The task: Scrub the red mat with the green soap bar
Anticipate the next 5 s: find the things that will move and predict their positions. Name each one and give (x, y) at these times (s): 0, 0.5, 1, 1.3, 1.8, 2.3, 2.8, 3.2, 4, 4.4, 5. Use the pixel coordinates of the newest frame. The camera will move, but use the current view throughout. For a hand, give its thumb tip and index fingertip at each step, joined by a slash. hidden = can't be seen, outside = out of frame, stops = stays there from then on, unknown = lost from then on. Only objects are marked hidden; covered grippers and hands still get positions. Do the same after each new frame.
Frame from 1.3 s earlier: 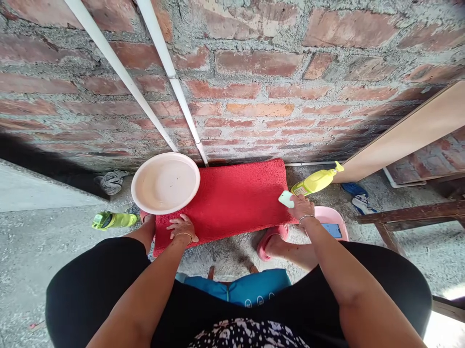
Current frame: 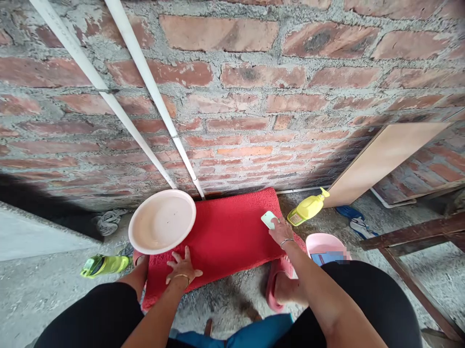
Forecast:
pale green soap bar: (270, 220) (273, 212) (278, 202) (276, 207) (228, 206) (274, 203) (247, 199) (259, 198) (249, 206) (277, 207) (211, 217)
right hand: (272, 230)/(272, 221) (276, 220)/(277, 212) (276, 210)/(280, 204) (274, 214)/(279, 208) (230, 215)/(231, 208) (270, 208)/(277, 204) (248, 206)/(250, 199) (253, 203)/(260, 199) (250, 214)/(252, 208) (270, 210)/(277, 209) (213, 225)/(214, 217)

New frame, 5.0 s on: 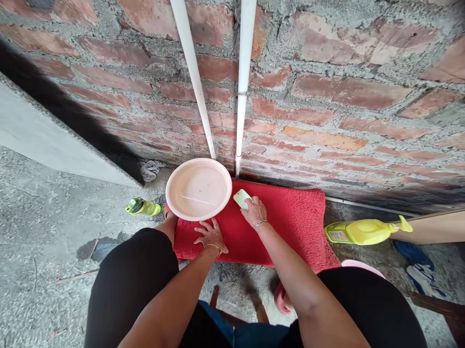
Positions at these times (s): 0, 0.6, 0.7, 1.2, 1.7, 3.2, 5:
pale green soap bar: (243, 199) (331, 217) (321, 214) (236, 196) (299, 201) (281, 232) (289, 251)
left hand: (225, 252)/(213, 219) (224, 250)/(212, 218) (225, 251)/(213, 219) (224, 253)/(213, 219) (223, 250)/(211, 219) (211, 252)/(203, 232) (215, 260)/(215, 239)
right hand: (243, 209)/(246, 201) (319, 219)/(329, 220) (311, 216)/(321, 216) (236, 206)/(238, 199) (294, 209)/(300, 204) (279, 240)/(284, 234) (292, 266)/(297, 257)

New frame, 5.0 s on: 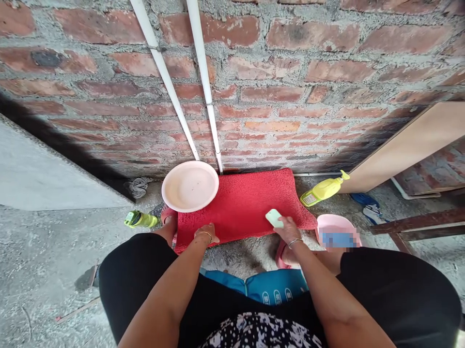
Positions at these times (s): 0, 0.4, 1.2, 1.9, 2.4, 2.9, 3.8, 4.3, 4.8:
pale green soap bar: (275, 218) (280, 212) (295, 211) (264, 205) (254, 218) (239, 212) (256, 182) (229, 183) (260, 186)
left hand: (218, 241)/(214, 227) (221, 233)/(217, 219) (229, 230)/(221, 202) (229, 231)/(221, 202) (253, 227)/(254, 204) (241, 219)/(232, 210) (261, 189)/(250, 185) (240, 186)/(228, 187) (267, 192)/(255, 189)
right hand: (279, 228)/(282, 221) (276, 219)/(282, 214) (290, 215)/(295, 214) (263, 213)/(266, 207) (254, 225)/(252, 216) (269, 213)/(274, 198) (268, 219)/(275, 200) stops

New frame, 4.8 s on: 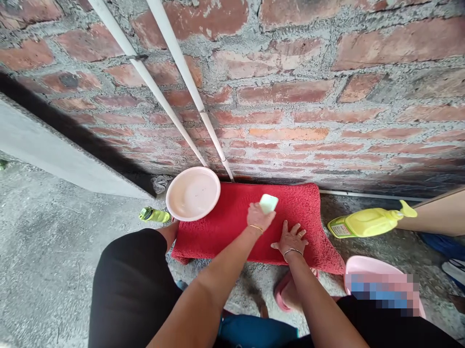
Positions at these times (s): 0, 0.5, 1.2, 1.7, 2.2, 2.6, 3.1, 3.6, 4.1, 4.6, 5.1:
pale green soap bar: (267, 204) (276, 210) (276, 214) (229, 213) (218, 227) (253, 243) (223, 236) (201, 236) (226, 240) (243, 246) (215, 226)
left hand: (274, 213)/(261, 206) (278, 218)/(266, 209) (277, 223)/(266, 211) (237, 219)/(225, 216) (225, 233)/(215, 231) (254, 253)/(243, 240) (228, 245)/(217, 239) (211, 242)/(199, 243) (230, 250)/(219, 244) (245, 259)/(236, 246) (223, 231)/(211, 231)

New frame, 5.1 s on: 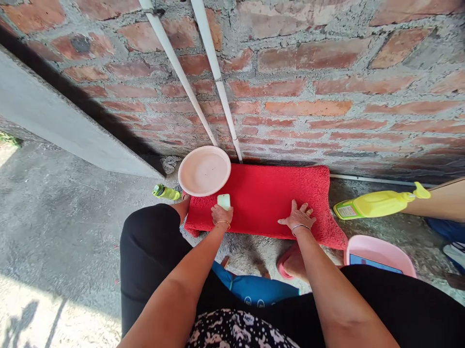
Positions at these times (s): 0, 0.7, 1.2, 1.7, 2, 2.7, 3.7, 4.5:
pale green soap bar: (224, 202) (224, 195) (258, 199) (262, 197) (251, 186) (242, 173) (265, 172) (275, 189)
left hand: (231, 207)/(220, 207) (232, 200)/(221, 200) (262, 210)/(251, 203) (265, 205)/(254, 197) (258, 194)/(246, 190) (250, 178)/(238, 177) (270, 180)/(258, 174) (278, 196)/(266, 188)

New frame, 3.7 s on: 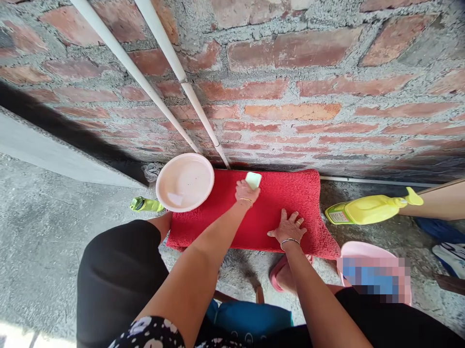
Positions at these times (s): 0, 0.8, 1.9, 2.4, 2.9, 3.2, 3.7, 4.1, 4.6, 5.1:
pale green soap bar: (252, 181) (264, 199) (224, 199) (251, 216) (247, 222) (229, 220) (251, 236) (201, 229) (211, 230) (247, 244)
left hand: (258, 189)/(246, 183) (267, 207)/(255, 197) (232, 206)/(220, 202) (254, 227)/(243, 216) (250, 233)/(239, 222) (235, 231)/(223, 223) (253, 248)/(241, 234) (208, 235)/(197, 233) (219, 240)/(208, 235) (250, 258)/(240, 244)

